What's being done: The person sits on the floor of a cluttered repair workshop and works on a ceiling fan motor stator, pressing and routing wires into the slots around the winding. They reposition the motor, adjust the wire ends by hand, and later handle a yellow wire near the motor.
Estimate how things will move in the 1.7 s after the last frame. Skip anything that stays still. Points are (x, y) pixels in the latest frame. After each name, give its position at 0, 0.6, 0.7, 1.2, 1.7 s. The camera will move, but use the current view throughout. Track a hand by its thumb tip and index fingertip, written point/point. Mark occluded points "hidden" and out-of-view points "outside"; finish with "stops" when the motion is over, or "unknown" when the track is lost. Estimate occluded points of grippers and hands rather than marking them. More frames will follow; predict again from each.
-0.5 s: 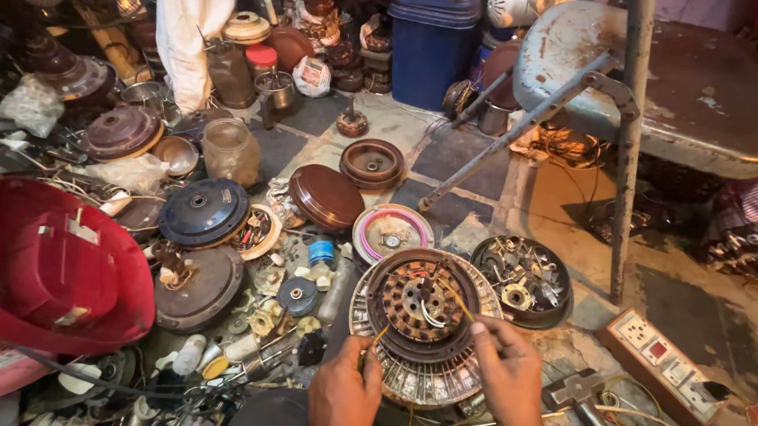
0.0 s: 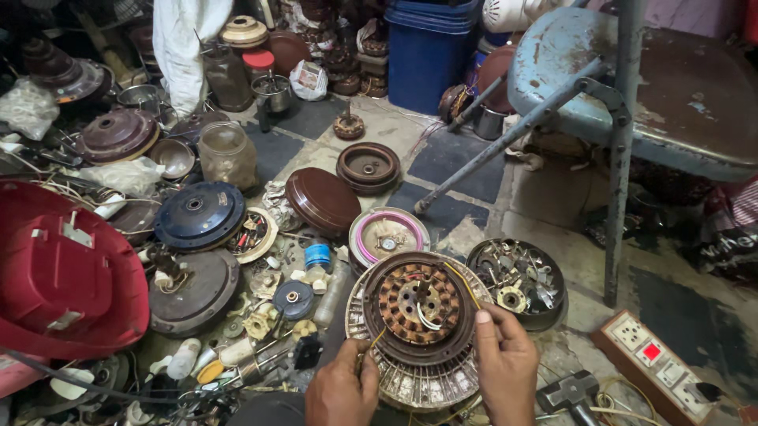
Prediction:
yellow wire lead: (377, 338) (386, 356) (388, 368) (333, 331) (282, 298)
yellow wire lead: (465, 288) (394, 348) (384, 348) (333, 317) (285, 288)
left hand: (369, 356)/(366, 340) (399, 388)/(407, 381) (390, 378)/(404, 378) (276, 288)/(286, 294) (287, 295)/(299, 297)
right hand: (481, 318)/(477, 308) (418, 392)/(418, 383) (411, 400)/(407, 384) (697, 374)/(726, 364) (673, 389)/(679, 377)

